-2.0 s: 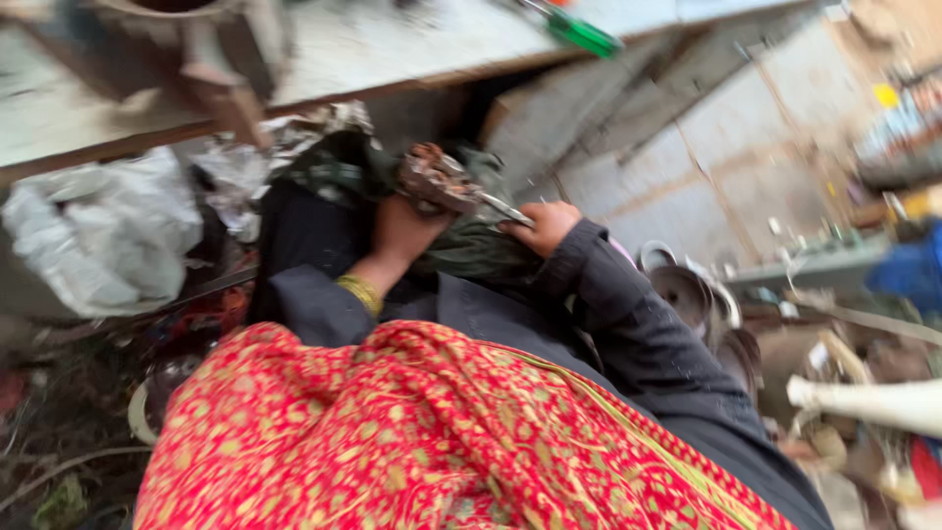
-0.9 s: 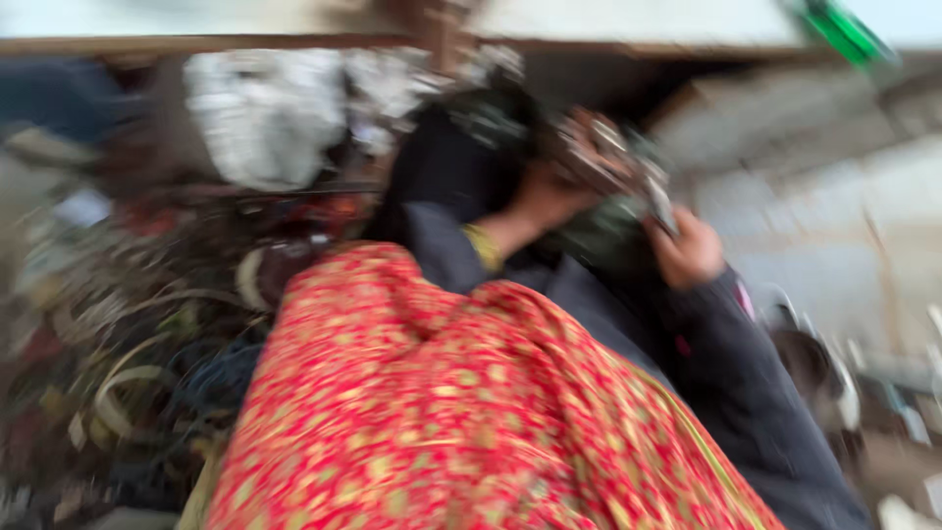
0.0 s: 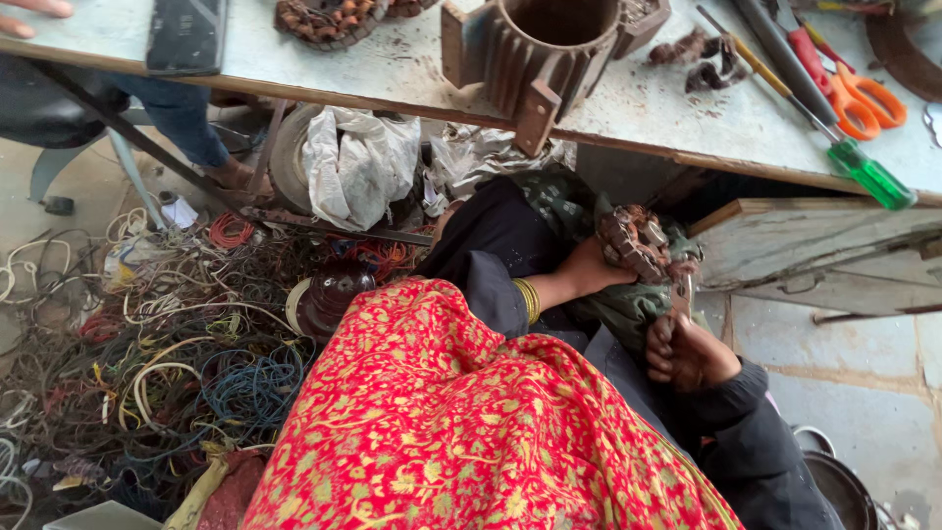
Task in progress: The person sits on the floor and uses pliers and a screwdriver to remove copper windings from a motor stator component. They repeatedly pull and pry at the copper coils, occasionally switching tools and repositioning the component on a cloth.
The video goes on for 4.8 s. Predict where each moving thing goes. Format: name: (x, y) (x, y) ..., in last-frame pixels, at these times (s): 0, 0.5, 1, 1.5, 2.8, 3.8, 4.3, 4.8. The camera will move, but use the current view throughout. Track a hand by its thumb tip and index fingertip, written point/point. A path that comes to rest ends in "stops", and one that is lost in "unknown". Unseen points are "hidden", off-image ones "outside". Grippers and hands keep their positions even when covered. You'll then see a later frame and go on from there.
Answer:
round motor stator with copper windings: (633, 243) (623, 234) (618, 233) (625, 241) (614, 224) (612, 215) (610, 216) (617, 227)
metal long-nose pliers: (681, 297) (682, 283) (676, 278) (674, 307) (680, 295) (707, 278) (682, 273) (682, 278)
clump of copper wire: (681, 268) (682, 245) (665, 242) (668, 258) (662, 229) (654, 207) (657, 210) (679, 232)
left hand: (636, 282)/(638, 239) (628, 271)/(631, 250) (620, 271)/(624, 247) (618, 273)/(619, 256) (619, 257)/(623, 244) (616, 242)/(623, 240) (618, 245)/(629, 239) (621, 261)/(625, 245)
right hand: (684, 325)/(669, 343) (661, 292)/(662, 300) (659, 300)/(658, 307) (661, 325)/(659, 316) (678, 315)/(686, 303) (690, 320)/(712, 286) (666, 312)/(689, 280) (672, 313)/(691, 281)

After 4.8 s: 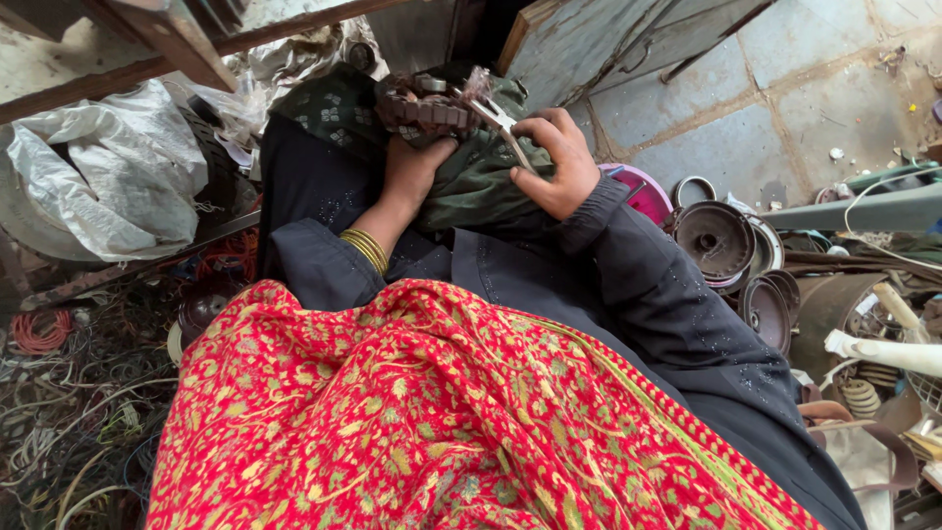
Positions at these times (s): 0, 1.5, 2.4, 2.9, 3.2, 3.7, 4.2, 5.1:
round motor stator with copper windings: (425, 107) (462, 140) (466, 124) (470, 116) (472, 116) (500, 151) (447, 120) (457, 107)
metal long-nose pliers: (506, 132) (525, 198) (536, 152) (532, 131) (543, 137) (571, 157) (568, 117) hidden
clump of copper wire: (475, 84) hidden (511, 113) (515, 104) (519, 104) (550, 138) (551, 89) hidden
left hand: (451, 143)/(446, 122) (474, 185)/(471, 145) (485, 163)/(477, 130) (484, 154)/(480, 136) (485, 153)/(477, 138) (503, 189)/(490, 156) (466, 155)/(456, 130) (477, 144)/(472, 130)
right hand: (517, 175)/(516, 131) (544, 185)/(535, 223) (544, 161)/(539, 162) (555, 152)/(549, 119) (545, 154)/(563, 138) (562, 175)/(563, 179) (566, 143)/(559, 145) outside

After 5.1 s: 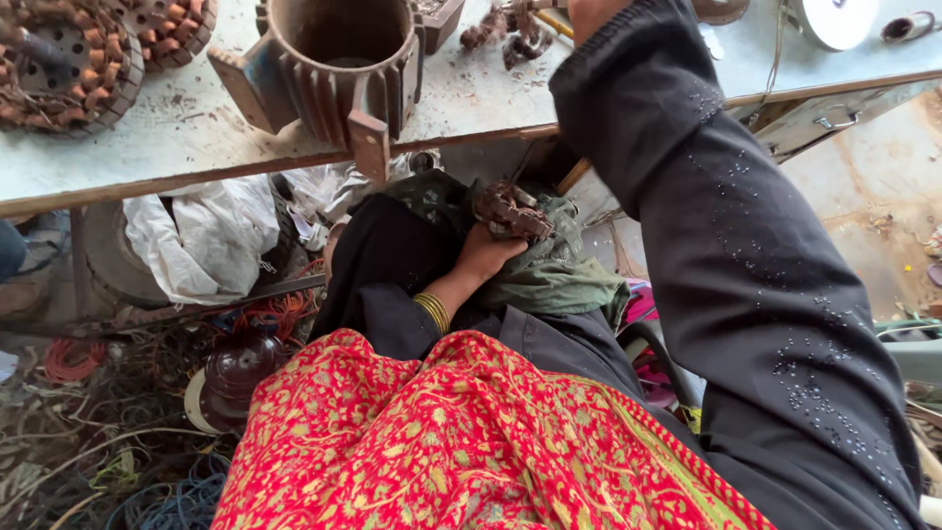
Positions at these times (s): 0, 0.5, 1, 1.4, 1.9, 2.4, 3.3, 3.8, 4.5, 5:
round motor stator with copper windings: (511, 212) (515, 211) (517, 208) (514, 206) (519, 219) (523, 212) (542, 224) (542, 242) (498, 210) (505, 213)
metal long-nose pliers: hidden hidden hidden (606, 18) (598, 86) (573, 39) (542, 15) outside (596, 279) (587, 326)
clump of copper wire: hidden hidden hidden hidden (575, 87) (555, 45) (506, 32) stops
left hand: (523, 243)/(520, 232) (528, 241)/(524, 229) (529, 240)/(526, 223) (530, 239)/(525, 222) (528, 250)/(522, 230) (530, 246)/(524, 222) (549, 260)/(537, 227) (548, 274)/(553, 237) (515, 238)/(511, 218) (516, 245)/(510, 222)
right hand: (569, 24)/(581, 20) (575, 25)/(589, 18) (586, 8)/outside (591, 28)/(602, 20) (594, 109)/(612, 96) (578, 58)/(585, 28) (534, 17)/outside (547, 13)/outside (580, 310)/(597, 288) (606, 351)/(613, 336)

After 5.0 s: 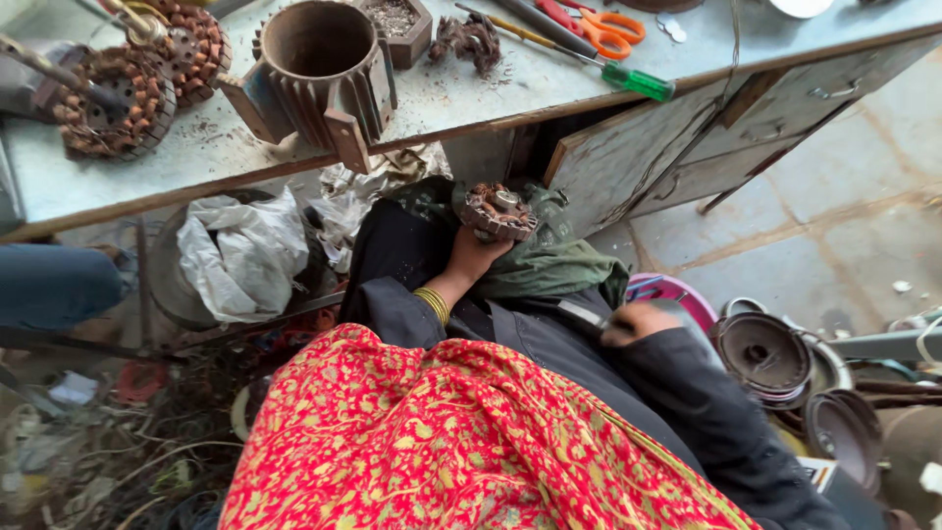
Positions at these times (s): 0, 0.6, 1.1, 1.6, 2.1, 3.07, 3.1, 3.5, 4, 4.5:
round motor stator with copper windings: (497, 212) (471, 207) (479, 203) (497, 218) (487, 207) (489, 217) (490, 220) (494, 228) stops
metal long-nose pliers: (586, 315) (753, 239) (617, 190) (586, 220) (577, 232) (564, 257) stops
left hand: (510, 242)/(503, 220) (487, 227)/(482, 208) (465, 206)/(482, 188) (501, 258)/(500, 217) (493, 239)/(460, 213) (491, 254)/(491, 227) (491, 254)/(492, 227) (497, 257)/(497, 232) (500, 257)/(505, 226) (501, 261)/(505, 228)
right hand: (606, 337)/(614, 323) (755, 258)/(758, 245) (618, 236)/(614, 204) (590, 254)/(585, 239) (583, 262)/(575, 242) (588, 308)/(569, 273) (587, 308)/(567, 273) (589, 303)/(562, 273) (591, 296)/(560, 274) (597, 288)/(566, 272)

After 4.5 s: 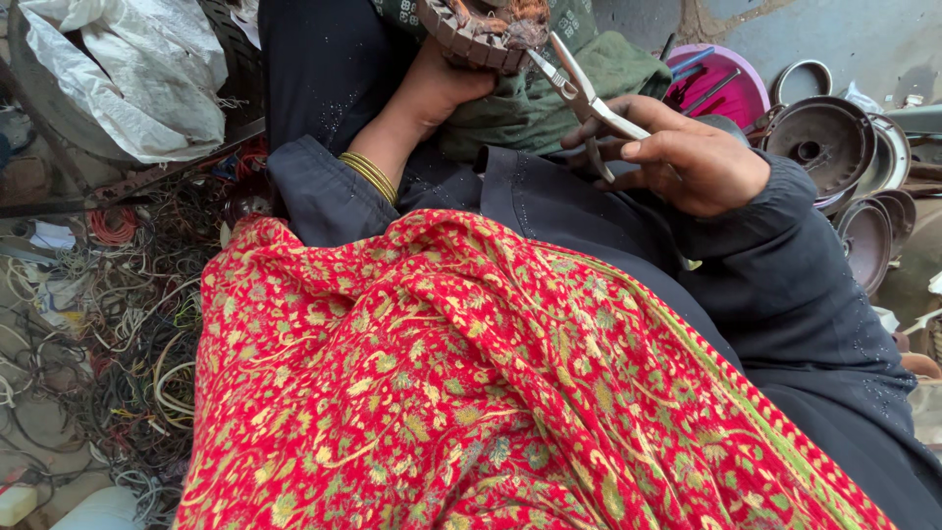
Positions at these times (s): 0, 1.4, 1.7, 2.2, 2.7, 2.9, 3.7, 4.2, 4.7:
round motor stator with copper windings: (481, 28) (499, 37) (495, 36) (482, 15) outside outside (454, 10) (472, 19) outside
metal long-nose pliers: (583, 100) (577, 108) (572, 111) (568, 46) outside (544, 6) (538, 89) (553, 77) (558, 16)
left hand: (492, 86)/(493, 25) (519, 105)/(512, 43) (518, 103)/(508, 36) (504, 75)/(494, 31) (489, 40)/(473, 4) (490, 46)/(474, 6) (492, 82)/outside (511, 75)/(489, 2) (499, 52)/outside
right hand: (632, 153)/(585, 119) (593, 145)/(574, 133) (585, 146)/(580, 143) (585, 104)/(606, 42) (580, 22)/outside (577, 39)/(590, 27) (628, 86)/(533, 138) (551, 133)/(565, 123) (578, 44)/(588, 23)

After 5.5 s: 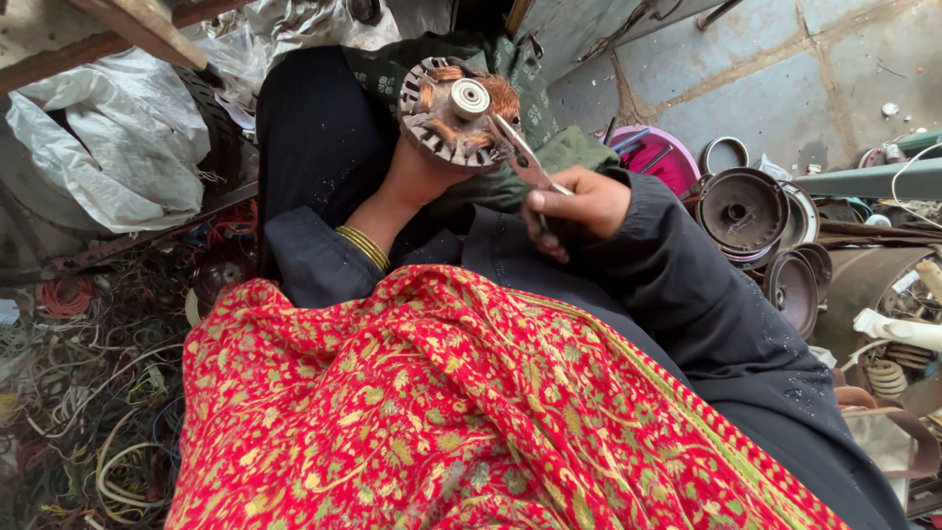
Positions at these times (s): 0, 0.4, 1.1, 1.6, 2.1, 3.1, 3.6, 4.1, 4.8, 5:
round motor stator with copper windings: (458, 110) (454, 110) (443, 94) (447, 92) (448, 93) (445, 88) (455, 95) (451, 98) (441, 100) (445, 110)
metal long-nose pliers: (528, 168) (533, 151) (526, 91) (525, 100) (529, 102) (522, 88) (526, 121) (534, 138) (524, 137) (525, 159)
left hand: (489, 164)/(474, 103) (483, 155)/(476, 115) (472, 135)/(466, 107) (470, 135)/(467, 108) (472, 138)/(467, 109) (470, 127)/(465, 102) (475, 141)/(469, 106) (474, 151)/(458, 81) (465, 154)/(451, 100) (470, 163)/(461, 112)
right hand: (536, 197)/(541, 230) (542, 175)/(535, 210) (543, 118)/(550, 58) (530, 126)/(536, 74) (567, 68)/(575, 57) (545, 105)/(555, 88) (540, 165)/(555, 144) (575, 99)/(531, 118) (554, 155)/(539, 149) (604, 135)/(530, 198)

